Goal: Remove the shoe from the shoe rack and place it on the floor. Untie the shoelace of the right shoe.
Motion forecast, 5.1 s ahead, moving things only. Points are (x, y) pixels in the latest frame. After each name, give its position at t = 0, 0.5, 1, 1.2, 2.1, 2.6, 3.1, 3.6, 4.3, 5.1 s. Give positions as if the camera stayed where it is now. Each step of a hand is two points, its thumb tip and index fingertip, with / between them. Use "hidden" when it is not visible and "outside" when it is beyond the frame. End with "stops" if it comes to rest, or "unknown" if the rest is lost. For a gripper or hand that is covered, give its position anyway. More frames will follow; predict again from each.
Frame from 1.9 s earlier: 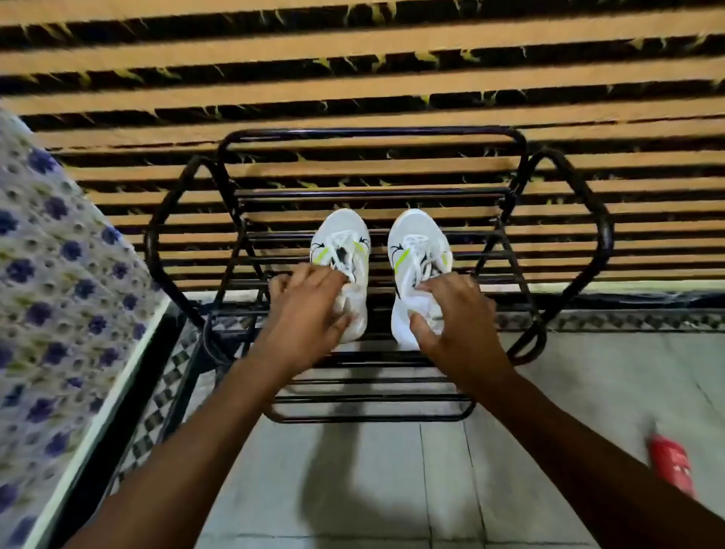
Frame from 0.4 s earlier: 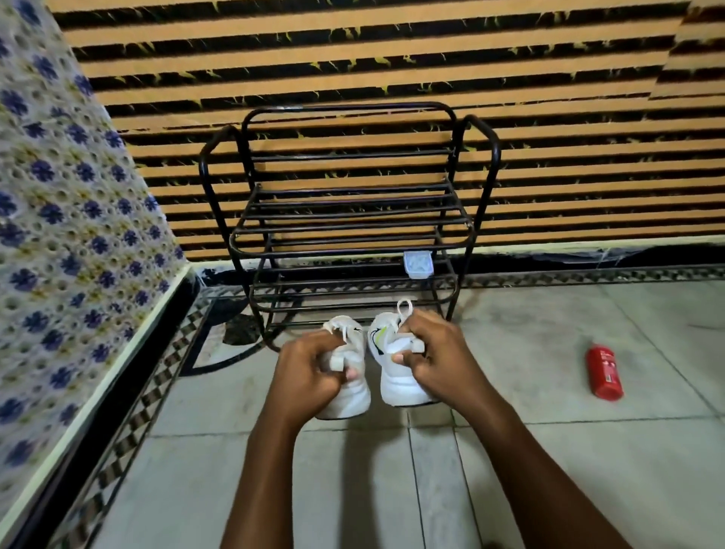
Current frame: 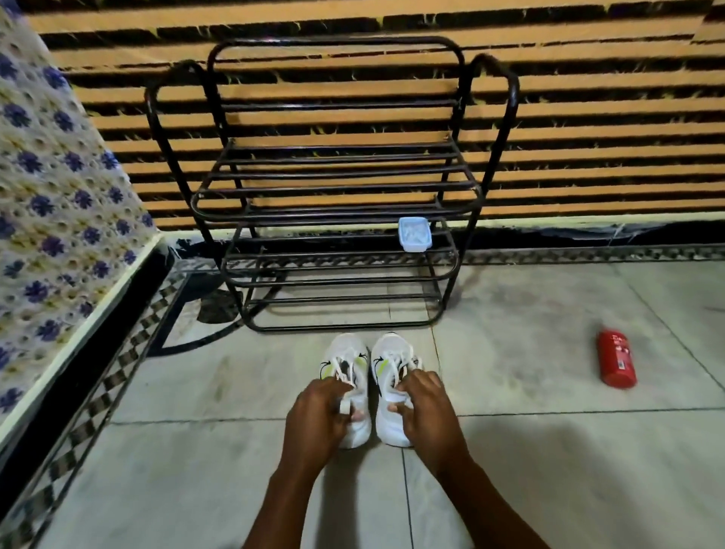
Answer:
white shoelace: (397, 366) (399, 372) (411, 376) (411, 378) (403, 374) (407, 376) (409, 376) (399, 370) stops
left hand: (353, 417)/(357, 398) (356, 437)/(358, 417) (398, 381)/(402, 371) (402, 378)/(401, 365) (386, 365)/(387, 366) (394, 364)/(396, 362) (400, 348)/(400, 353) (378, 343)/(385, 344) (375, 322)/(382, 326) (368, 327)/(376, 317)
right hand: (404, 409)/(398, 394) (399, 423)/(403, 425) (419, 398)/(415, 374) (416, 389)/(412, 377) (410, 398)/(406, 378) (411, 386)/(414, 390) (418, 390)/(413, 382) stops

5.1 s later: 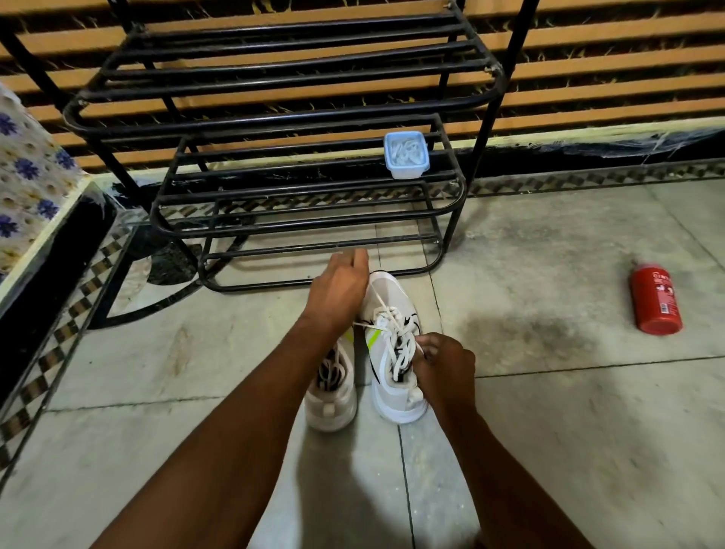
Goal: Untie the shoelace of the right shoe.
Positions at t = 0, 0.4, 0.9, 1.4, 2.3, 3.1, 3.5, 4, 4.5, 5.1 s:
white shoelace: (394, 328) (398, 335) (395, 330) (396, 332) (406, 339) (399, 335) stops
left hand: (349, 281)/(360, 267) (379, 304)/(389, 294) (374, 305)/(379, 307) (369, 301)/(374, 277) (391, 321)/(396, 310) (360, 315)/(364, 304) (388, 347)/(385, 324) (400, 374)/(382, 331) stops
right hand: (413, 354)/(413, 343) (412, 357)/(412, 344) (409, 348)/(412, 345) (408, 350)/(411, 346) (412, 348)/(413, 347) (412, 333)/(421, 341) (405, 334)/(419, 340) (407, 334)/(419, 333) (408, 323)/(399, 321) (403, 320)/(398, 327)

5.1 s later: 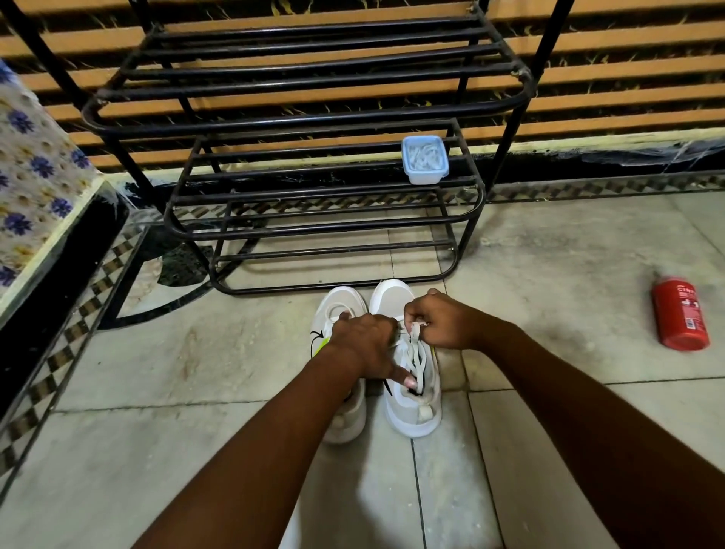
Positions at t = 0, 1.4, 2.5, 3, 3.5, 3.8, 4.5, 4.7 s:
white shoelace: (415, 342) (418, 338) (416, 339) (430, 332) (420, 331) (422, 322) (433, 330) (417, 337)
right hand: (418, 328)/(413, 336) (426, 328)/(441, 335) (437, 319)/(437, 326) (478, 287)/(482, 273) (441, 308)/(438, 310) (439, 289)/(434, 294) (459, 292)/(469, 291) (436, 338)/(436, 338)

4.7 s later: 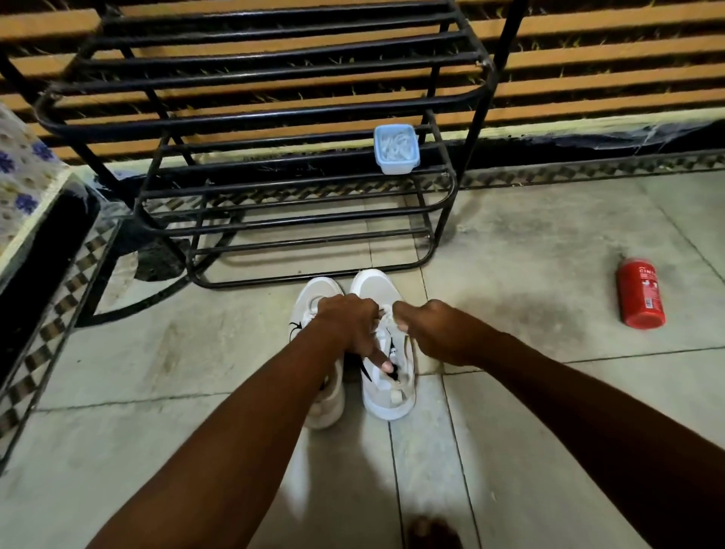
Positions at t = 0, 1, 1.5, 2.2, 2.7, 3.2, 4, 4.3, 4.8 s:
left hand: (397, 371)/(368, 330) (390, 360)/(365, 341) (394, 356)/(370, 333) (387, 344)/(382, 327) (379, 316)/(370, 315) (369, 318)/(379, 321) (366, 310)/(369, 313) (371, 306)/(368, 306) (365, 318)/(373, 314)
right hand: (410, 326)/(409, 326) (394, 319)/(397, 325) (443, 315)/(445, 312) (400, 360)/(402, 345) (407, 360)/(406, 360) (385, 344)/(390, 337) (395, 349)/(391, 338) (395, 346)/(390, 339) (388, 347)/(388, 337)

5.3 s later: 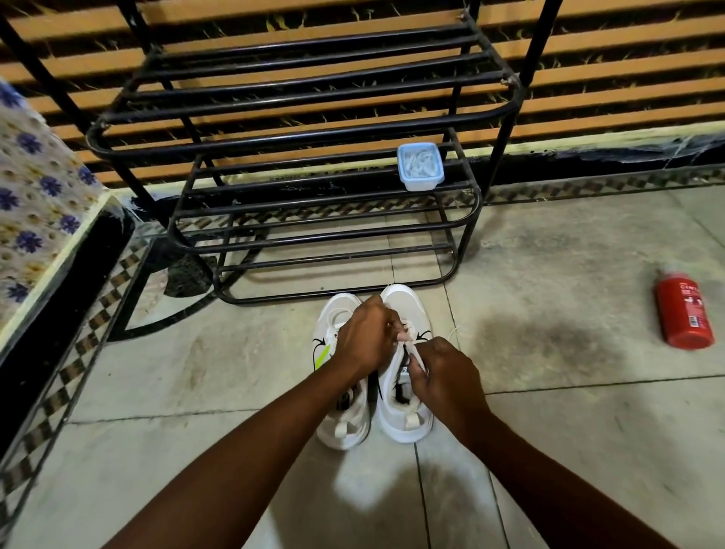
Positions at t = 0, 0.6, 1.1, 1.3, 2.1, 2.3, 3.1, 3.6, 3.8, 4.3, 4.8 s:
white shoelace: (406, 338) (401, 336) (400, 332) (403, 334) (399, 333) (406, 339) (381, 325) (379, 332) (376, 324) (393, 335) (410, 334)
left hand: (394, 333)/(402, 336) (393, 335)/(396, 329) (392, 303)/(389, 303) (381, 331)/(393, 331) (376, 305)/(377, 303) (400, 321)/(386, 326) (339, 320)/(347, 311) (339, 338)/(347, 328) (316, 323)/(320, 319) (405, 372)/(394, 307) (409, 386)/(389, 327)
right hand: (415, 360)/(417, 357) (415, 363)/(416, 359) (416, 363)/(415, 354) (416, 364)/(416, 347) (413, 358)/(417, 347) (413, 357)/(419, 347) (413, 356)/(419, 344) (412, 360)/(411, 344) (413, 360)/(415, 346) (405, 351)/(398, 328) (426, 330)/(422, 328)

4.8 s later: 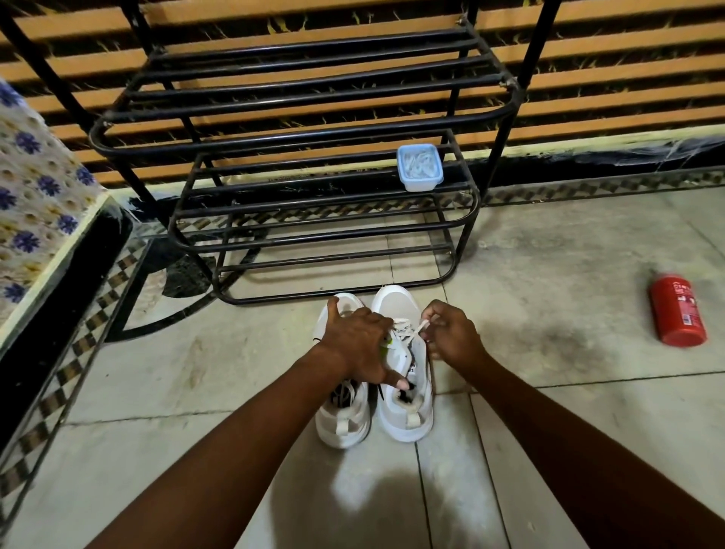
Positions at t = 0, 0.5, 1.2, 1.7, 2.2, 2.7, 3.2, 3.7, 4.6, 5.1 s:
right hand: (426, 329)/(422, 327) (410, 340)/(415, 336) (426, 310)/(427, 316) (425, 329)/(425, 329) (433, 302)/(439, 311) (413, 340)/(427, 336) (444, 268)/(440, 296) (434, 313)/(434, 318) (412, 342)/(408, 334) (428, 340)/(455, 337)

